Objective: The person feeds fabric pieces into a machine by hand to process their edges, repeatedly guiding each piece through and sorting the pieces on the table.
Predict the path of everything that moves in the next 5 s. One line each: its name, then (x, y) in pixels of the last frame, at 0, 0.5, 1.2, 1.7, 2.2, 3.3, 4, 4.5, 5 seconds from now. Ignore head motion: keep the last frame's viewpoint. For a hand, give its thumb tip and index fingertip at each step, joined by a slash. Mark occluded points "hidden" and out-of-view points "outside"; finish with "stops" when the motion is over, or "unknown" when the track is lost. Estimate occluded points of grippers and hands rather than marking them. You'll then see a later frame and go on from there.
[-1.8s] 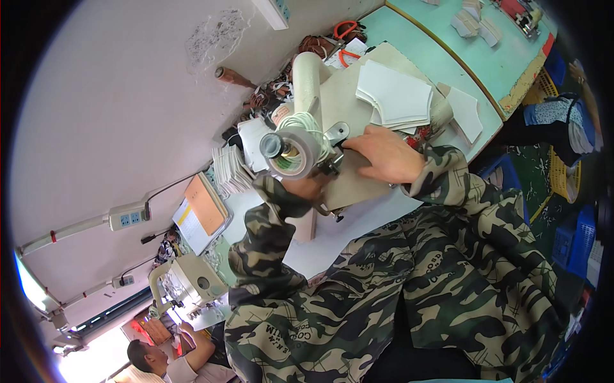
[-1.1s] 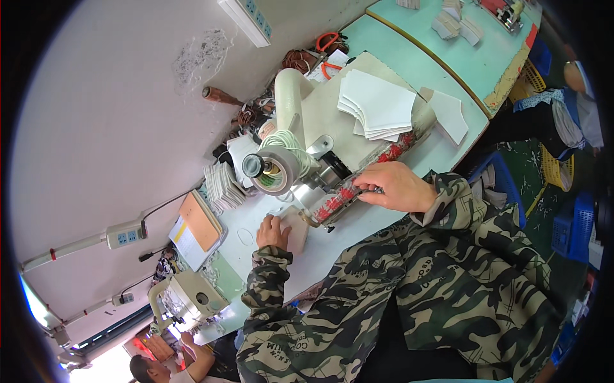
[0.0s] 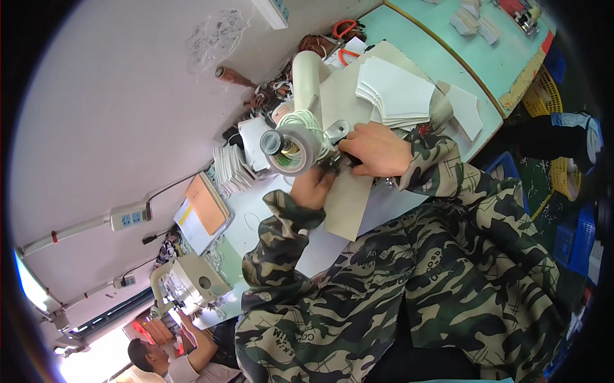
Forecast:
beige and white fabric piece: (347, 202) (358, 196) (328, 199) (361, 171) (391, 89) (391, 89) hidden hidden hidden
beige and white fabric piece: (300, 225) (300, 225) (300, 225) (300, 225) (297, 219) (327, 208) (394, 90) stops
beige and white fabric piece: hidden hidden hidden hidden hidden (300, 234) (304, 219) (320, 233) (358, 191)
left hand: (329, 176)/(327, 181) (327, 193)/(330, 196) (316, 174)/(315, 177) (329, 174)/(325, 175) (287, 215)/(280, 206) (312, 191)/(315, 198) (299, 215)/(289, 205) (303, 214)/(307, 217) (322, 180)/(320, 184)
right hand: (357, 172)/(347, 154) (368, 176)/(368, 171) (359, 172)/(352, 153) (367, 156)/(358, 139) (369, 191)/(366, 178) (363, 195)/(366, 189) (392, 140)/(389, 126) (376, 180)/(373, 167) (351, 171)/(350, 155)

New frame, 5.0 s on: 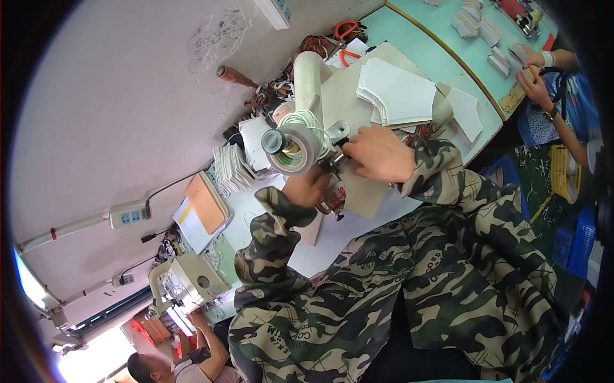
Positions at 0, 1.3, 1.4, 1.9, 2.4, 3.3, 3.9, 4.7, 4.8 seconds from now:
beige and white fabric piece: (363, 190) (401, 90) (401, 90) (401, 90) (401, 90) (401, 90) hidden hidden hidden
beige and white fabric piece: (310, 229) (310, 229) (307, 221) (333, 208) (367, 214) (330, 201) (403, 89) stops
beige and white fabric piece: hidden hidden hidden (310, 231) (310, 231) (310, 231) (313, 222) (329, 212) (333, 209)
left hand: (326, 177)/(324, 181) (301, 217)/(293, 208) (297, 213)/(289, 207) (322, 183)/(321, 189) (328, 197)/(334, 205) (314, 179)/(317, 179) (308, 212)/(300, 204) (314, 188)/(313, 190) (318, 184)/(316, 188)
right hand: (356, 169)/(356, 153) (380, 182)/(379, 171) (371, 192)/(368, 180) (365, 175)/(362, 161) (361, 187)/(361, 181) (368, 183)/(366, 176) (405, 136)/(401, 122) (370, 171)/(366, 159) (368, 170)/(366, 158)

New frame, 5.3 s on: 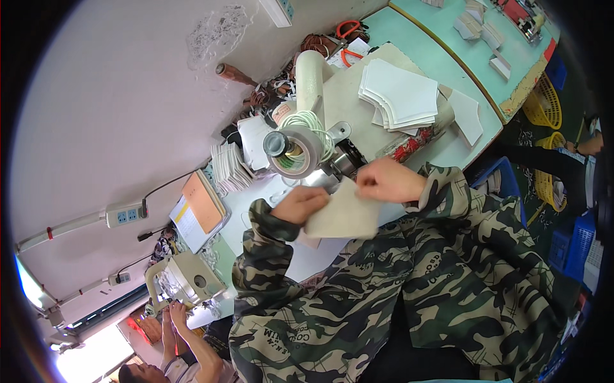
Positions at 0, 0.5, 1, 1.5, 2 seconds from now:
beige and white fabric piece: (344, 214) (358, 182) (403, 93) stops
beige and white fabric piece: (309, 240) (309, 240) (315, 228) (339, 217) (353, 202)
left hand: (326, 198)/(326, 208) (327, 171)/(322, 168) (309, 221)/(301, 208) (327, 200)/(328, 207) (331, 181)/(329, 187)
right hand: (361, 184)/(361, 180) (363, 161)/(356, 143) (383, 183)/(380, 169) (355, 201)/(356, 192) (361, 172)/(352, 156)

